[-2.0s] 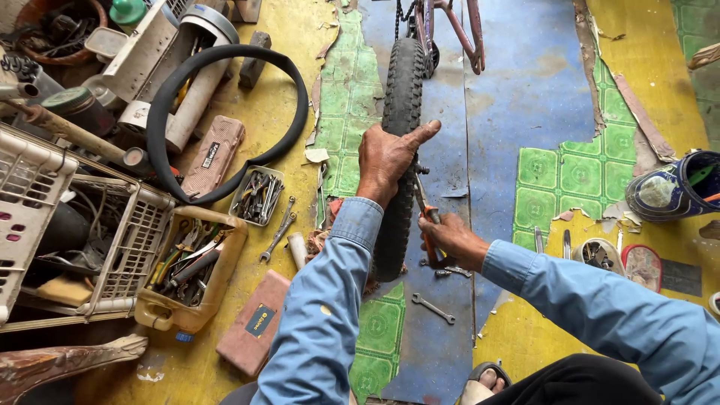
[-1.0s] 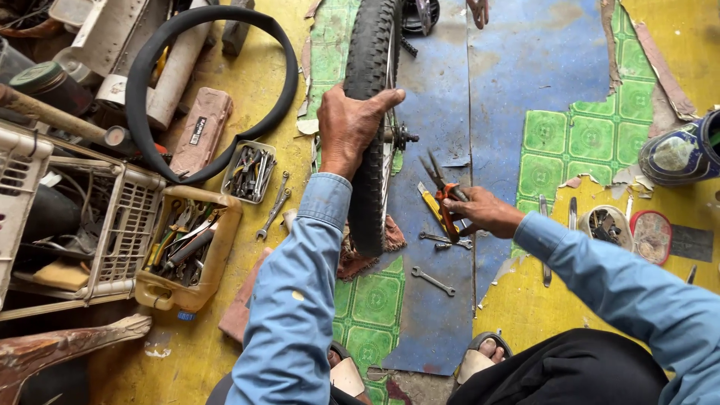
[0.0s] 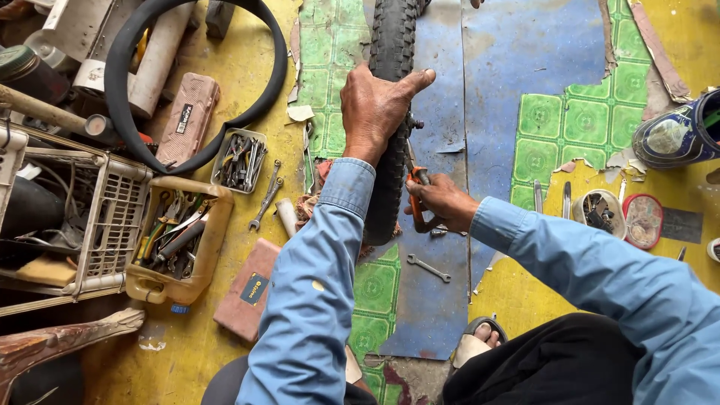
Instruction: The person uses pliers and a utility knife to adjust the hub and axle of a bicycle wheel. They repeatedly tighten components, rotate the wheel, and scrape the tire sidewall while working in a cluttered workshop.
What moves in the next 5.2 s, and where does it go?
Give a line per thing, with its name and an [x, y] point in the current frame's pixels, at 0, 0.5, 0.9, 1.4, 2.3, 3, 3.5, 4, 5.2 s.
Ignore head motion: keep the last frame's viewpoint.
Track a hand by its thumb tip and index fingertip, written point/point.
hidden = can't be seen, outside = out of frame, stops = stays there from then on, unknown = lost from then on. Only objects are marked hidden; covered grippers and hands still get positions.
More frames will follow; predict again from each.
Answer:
bicycle wheel with black tire: [389, 115] [389, 118] [389, 120] [373, 119] [377, 109] [363, 124] [295, 134] [281, 160] [306, 158]
orange-handled needle-nose pliers: [417, 183] [424, 177] [421, 178] [410, 171] [421, 174] [480, 177] [469, 174] [499, 177] [488, 187]
left hand: [431, 77]/[373, 78] [430, 78]/[371, 74] [430, 78]/[374, 76] [410, 77]/[376, 82] [413, 76]/[380, 79] [371, 97]/[343, 76] [250, 138]/[232, 116] [223, 173]/[207, 162] [271, 217]/[242, 189]
right hand: [407, 183]/[410, 193] [418, 178]/[421, 191] [415, 181]/[420, 195] [404, 187]/[416, 198] [415, 187]/[419, 195] [456, 176]/[466, 172] [463, 182]/[474, 176] [492, 185]/[502, 180] [350, 121]/[364, 125]

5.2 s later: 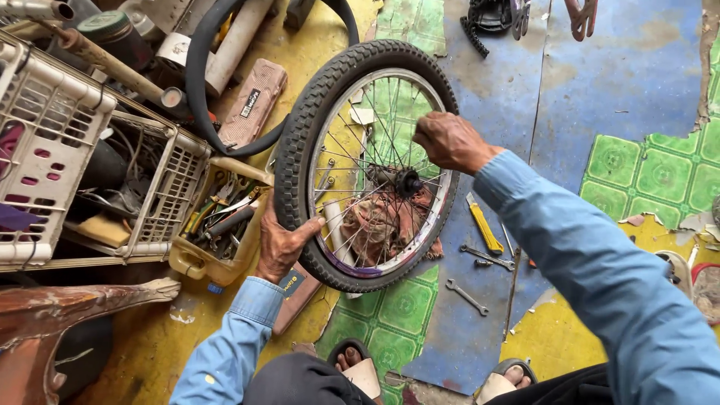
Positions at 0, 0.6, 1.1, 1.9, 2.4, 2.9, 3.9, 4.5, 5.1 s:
bicycle wheel with black tire: [368, 166] [378, 161] [385, 160] [350, 180] [353, 195] [360, 195] stops
left hand: [322, 219]/[299, 186] [330, 216]/[307, 183] [333, 220]/[326, 197] [289, 191]/[279, 179] [291, 189]/[254, 184] [371, 179]/[350, 143] [342, 191]/[317, 159] [351, 184]/[340, 152] [339, 155]/[331, 150]
right hand: [413, 135]/[426, 141] [427, 132]/[425, 150] [424, 129]/[426, 147] [578, 151]/[580, 150] [494, 190]/[501, 189] [440, 184]/[439, 185] [440, 200]/[438, 199] [450, 194]/[446, 196] [453, 192]/[459, 188]

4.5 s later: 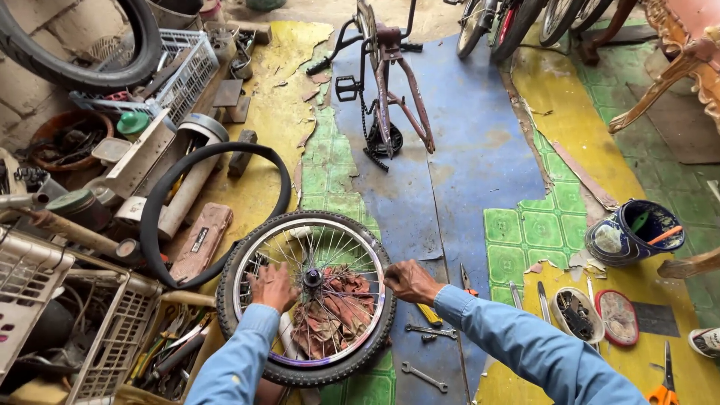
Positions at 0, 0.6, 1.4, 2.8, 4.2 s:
bicycle wheel with black tire: [306, 296] [308, 297] [307, 290] [380, 237] [393, 239]
yellow utility knife: [428, 312] [428, 312] [428, 312] [427, 246] [429, 256]
left hand: [299, 291]/[285, 264] [283, 267]/[276, 264] [247, 310]/[224, 314] [381, 221]/[351, 206] [402, 226]/[369, 212]
right hand: [383, 278]/[382, 281] [385, 276]/[390, 272] [452, 301]/[461, 296] [437, 259]/[446, 266] [439, 269]/[442, 269]

